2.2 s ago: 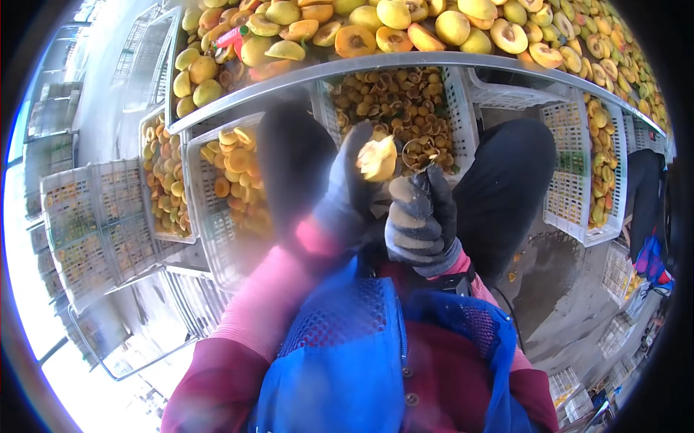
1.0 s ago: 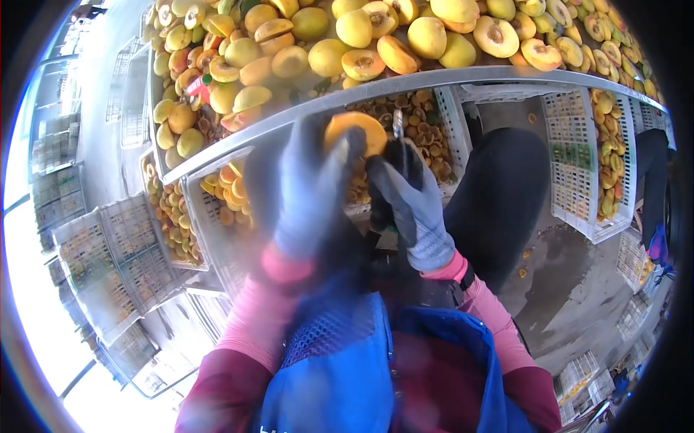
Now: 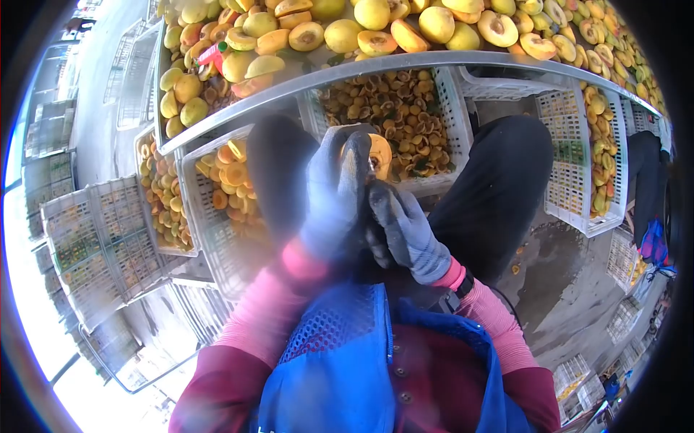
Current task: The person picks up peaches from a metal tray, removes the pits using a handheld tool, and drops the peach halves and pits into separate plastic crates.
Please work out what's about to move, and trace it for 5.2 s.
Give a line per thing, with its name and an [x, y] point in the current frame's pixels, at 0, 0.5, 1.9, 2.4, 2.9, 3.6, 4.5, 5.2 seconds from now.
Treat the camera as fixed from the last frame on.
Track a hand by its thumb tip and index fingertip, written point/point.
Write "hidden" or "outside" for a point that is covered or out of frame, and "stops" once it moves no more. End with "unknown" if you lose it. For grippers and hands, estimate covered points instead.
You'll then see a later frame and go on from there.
metal pitting tool: [372, 176] [369, 198] [392, 177] [389, 174] [384, 172] [361, 157] [460, 184] hidden
orange peach half: [374, 156] [361, 163] [326, 171] hidden hidden hidden hidden hidden
left hand: [360, 141]/[367, 135] [366, 157]/[360, 145] [295, 158]/[312, 151] [256, 245]/[248, 244] [251, 172]/[236, 165] [230, 106]/[218, 93] [489, 305]/[511, 286] [481, 360]/[500, 345]
right hand: [381, 185]/[366, 206] [381, 182]/[371, 219] [404, 168]/[389, 195] [400, 167]/[382, 191] [388, 163]/[381, 188] [363, 162]/[357, 184] [455, 190]/[432, 188] [493, 247]/[476, 238]

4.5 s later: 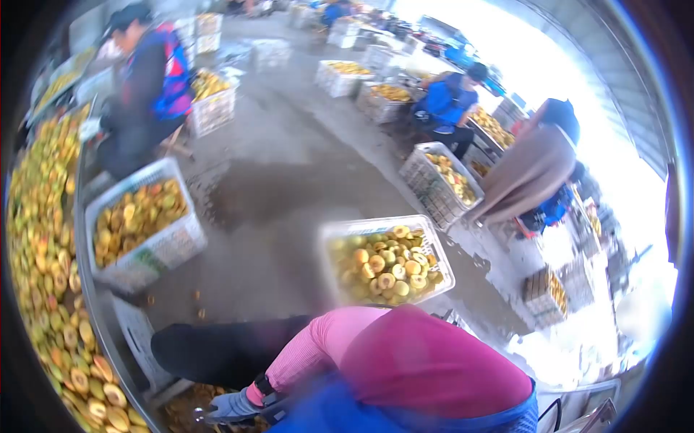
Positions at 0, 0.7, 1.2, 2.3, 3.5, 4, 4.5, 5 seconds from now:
metal pitting tool: [204, 415] hidden hidden outside outside outside outside outside
left hand: [240, 385]/[220, 376] [296, 329]/[277, 316] [216, 390]/[208, 388] outside outside outside outside outside
right hand: [207, 422]/[219, 425] [212, 397]/[221, 394] [232, 431]/[240, 425] outside outside outside outside outside

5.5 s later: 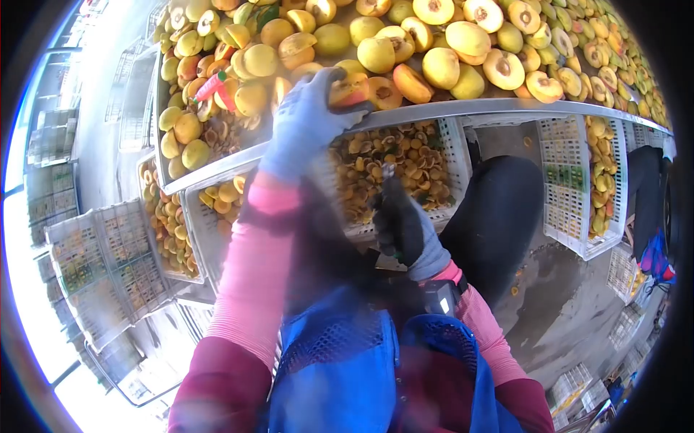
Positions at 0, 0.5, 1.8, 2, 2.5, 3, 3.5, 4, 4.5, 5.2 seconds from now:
metal pitting tool: [389, 179] [400, 159] [377, 246] [375, 251] [366, 267] [365, 268] [393, 230] [403, 206] [425, 163] [382, 239]
red-blushed peach half: [348, 91] [359, 187] [365, 222] [364, 222] [356, 230] [360, 234] [249, 228] hidden hidden hidden
orange peach half: [282, 91] [282, 91] [282, 91] [282, 91] [282, 91] [282, 91] [282, 91] [289, 89] [378, 192] [368, 204]
left hand: [359, 113]/[336, 68] [366, 191]/[349, 148] [374, 229]/[373, 209] [369, 221]/[371, 209] [360, 231]/[363, 219] [354, 232]/[368, 228] [246, 224]/[235, 208] [310, 106]/[279, 81] [373, 219]/[375, 148] [345, 211]/[357, 194]
right hand: [396, 177]/[373, 204] [384, 189]/[380, 181] [386, 240]/[373, 279] [386, 235]/[375, 276] [375, 246]/[369, 284] [375, 251]/[367, 290] [406, 222]/[388, 254] [408, 206]/[389, 232] [418, 179]/[396, 183] [372, 252]/[378, 238]

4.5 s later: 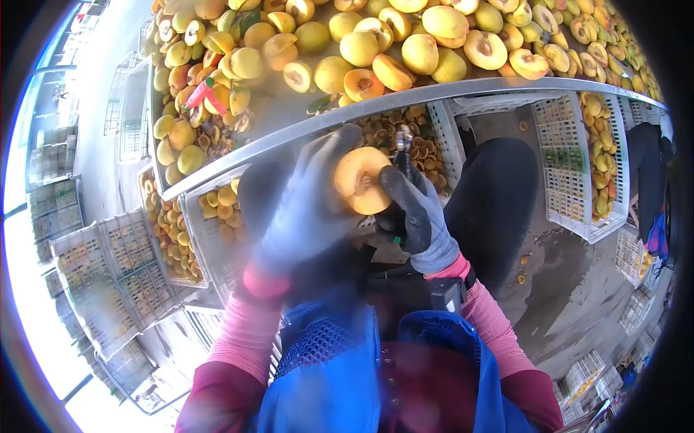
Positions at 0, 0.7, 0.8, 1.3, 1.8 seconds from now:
metal pitting tool: [403, 146] [366, 226] [367, 226] [368, 244] [370, 258]
orange peach half: [363, 181] [349, 201] [349, 201] [361, 214] [362, 232]
left hand: [357, 207]/[351, 136] [326, 200]/[339, 183] [326, 200]/[339, 183] [353, 210]/[359, 194] [363, 238]/[362, 216]
right hand: [396, 162]/[377, 169] [356, 240]/[363, 226] [357, 241]/[363, 225] [379, 231]/[366, 276] [380, 238]/[379, 286]

